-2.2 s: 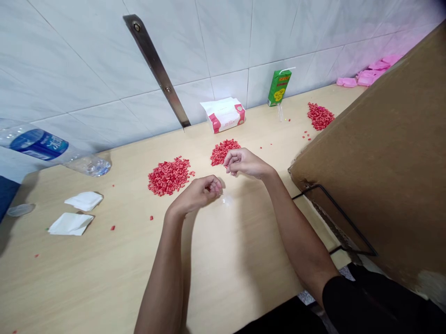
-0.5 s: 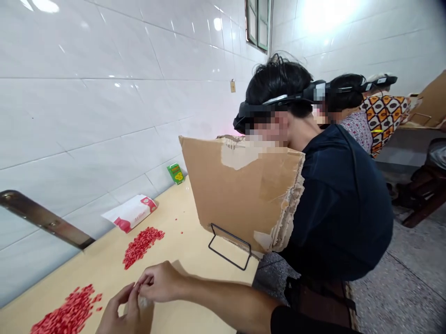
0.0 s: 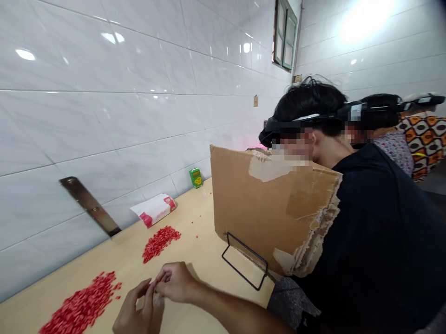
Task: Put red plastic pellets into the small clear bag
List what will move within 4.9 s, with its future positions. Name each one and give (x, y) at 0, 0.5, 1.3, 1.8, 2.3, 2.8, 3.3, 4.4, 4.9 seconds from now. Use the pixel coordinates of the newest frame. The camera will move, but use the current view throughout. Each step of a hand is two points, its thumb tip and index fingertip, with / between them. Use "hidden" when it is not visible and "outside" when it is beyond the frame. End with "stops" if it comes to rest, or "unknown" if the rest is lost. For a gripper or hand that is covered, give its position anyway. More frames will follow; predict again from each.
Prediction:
red plastic pellet: (153, 283) (152, 291) (154, 293) (153, 291) (154, 289) (153, 289) (153, 288) hidden hidden
left hand: (155, 293)/(153, 284) (145, 292)/(150, 290) (147, 297)/(154, 294) (150, 295)/(149, 285) (149, 296)/(153, 286) (149, 295)/(153, 286) (149, 296)/(155, 287) (102, 305)/(102, 303) (152, 301)/(157, 295)
right hand: (155, 292)/(154, 287) (148, 294)/(155, 284) (152, 293)/(157, 291) (152, 290)/(158, 288) (151, 291)/(159, 289) (151, 292)/(158, 291) (151, 291)/(159, 290) (170, 258)/(169, 254) (165, 254)/(167, 254)

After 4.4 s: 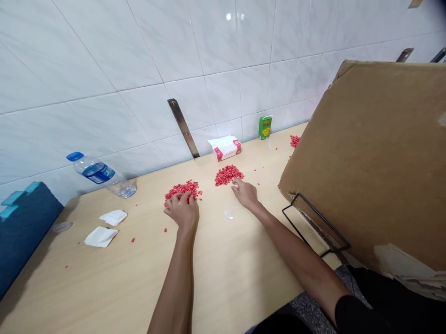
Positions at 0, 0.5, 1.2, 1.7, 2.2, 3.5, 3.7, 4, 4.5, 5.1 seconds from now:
red plastic pellet: hidden hidden (240, 190) (236, 201) (234, 203) stops
left hand: (192, 196)/(191, 194) (220, 209)/(223, 207) (225, 209)/(225, 212) (222, 205)/(223, 203) (224, 205)/(225, 202) (227, 204)/(226, 203) (228, 205)/(227, 204) (228, 205)/(230, 203) (229, 206)/(229, 200) (228, 207)/(231, 204)
right hand: (233, 187)/(232, 184) (229, 182)/(229, 183) (245, 184)/(242, 184) (242, 197)/(242, 196) (236, 202)/(235, 201) (228, 202)/(231, 206) (228, 202)/(231, 205) (230, 201)/(232, 204) (232, 202)/(232, 204) (233, 203)/(232, 206)

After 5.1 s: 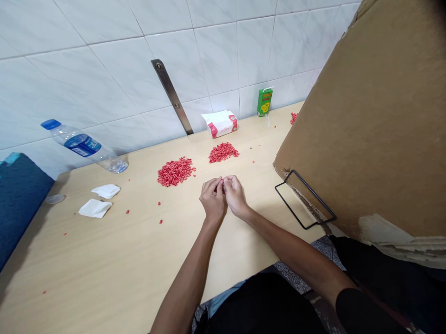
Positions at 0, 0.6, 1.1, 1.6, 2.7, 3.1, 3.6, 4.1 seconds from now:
left hand: (220, 182)/(223, 179) (189, 177)/(190, 177) (184, 174)/(182, 171) (206, 173)/(208, 171) (213, 171)/(215, 172) (187, 172)/(187, 172) (221, 193)/(220, 187) (219, 183)/(221, 186)
right hand: (225, 179)/(224, 181) (240, 165)/(241, 163) (233, 157)/(235, 155) unknown

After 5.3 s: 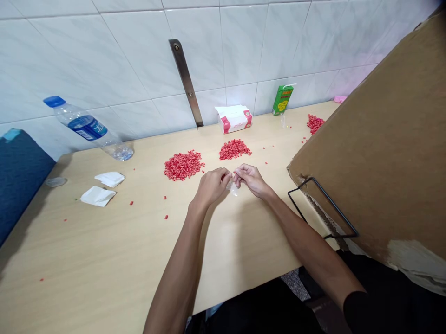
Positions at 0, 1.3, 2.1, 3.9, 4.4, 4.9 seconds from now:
left hand: (229, 175)/(229, 181) (232, 178)/(232, 182) (233, 176)/(233, 175) (311, 298)/(294, 277) (220, 177)/(224, 174) (229, 178)/(235, 176)
right hand: (235, 170)/(235, 174) (232, 172)/(234, 179) (232, 169)/(234, 178) (256, 152)/(256, 152) (248, 152)/(249, 153) (247, 152)/(247, 154)

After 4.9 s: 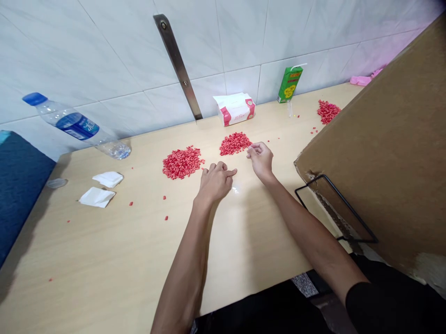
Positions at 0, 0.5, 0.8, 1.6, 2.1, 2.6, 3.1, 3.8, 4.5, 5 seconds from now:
red plastic pellet: (249, 149) (249, 149) (248, 149) (236, 157) (230, 161) stops
left hand: (230, 175)/(236, 173) (226, 171)/(229, 173) (228, 185)/(230, 177) (229, 170)/(228, 167) (227, 164)/(226, 157) (229, 166)/(227, 159) (232, 164)/(230, 164) stops
right hand: (249, 147)/(250, 148) (250, 146)/(250, 148) (249, 147)/(249, 148) (237, 152)/(237, 155) (232, 159)/(233, 162) stops

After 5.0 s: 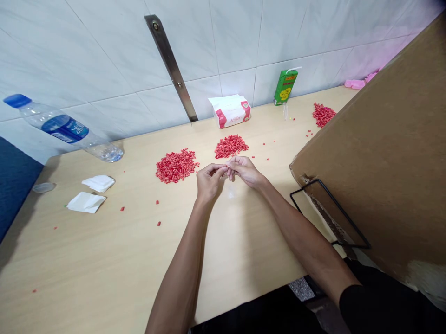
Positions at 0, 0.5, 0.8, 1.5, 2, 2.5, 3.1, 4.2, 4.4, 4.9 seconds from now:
red plastic pellet: hidden hidden hidden hidden hidden (251, 156) (238, 156) (226, 170) (225, 170) (224, 173)
left hand: (228, 168)/(227, 167) (227, 168)/(227, 167) (227, 168)/(227, 167) (221, 167)/(222, 166) (185, 166)/(184, 165) (220, 189)/(223, 186) (220, 184)/(220, 185) (223, 174)/(222, 168) (223, 175)/(222, 169) (224, 177)/(222, 173)
right hand: (227, 163)/(228, 168) (226, 162)/(228, 167) (226, 161)/(228, 167) (224, 160)/(224, 163) (257, 153)/(254, 152) (251, 156)/(251, 157) (237, 154)/(241, 154) (226, 171)/(225, 173) (226, 171)/(226, 172) (224, 175)/(225, 175)

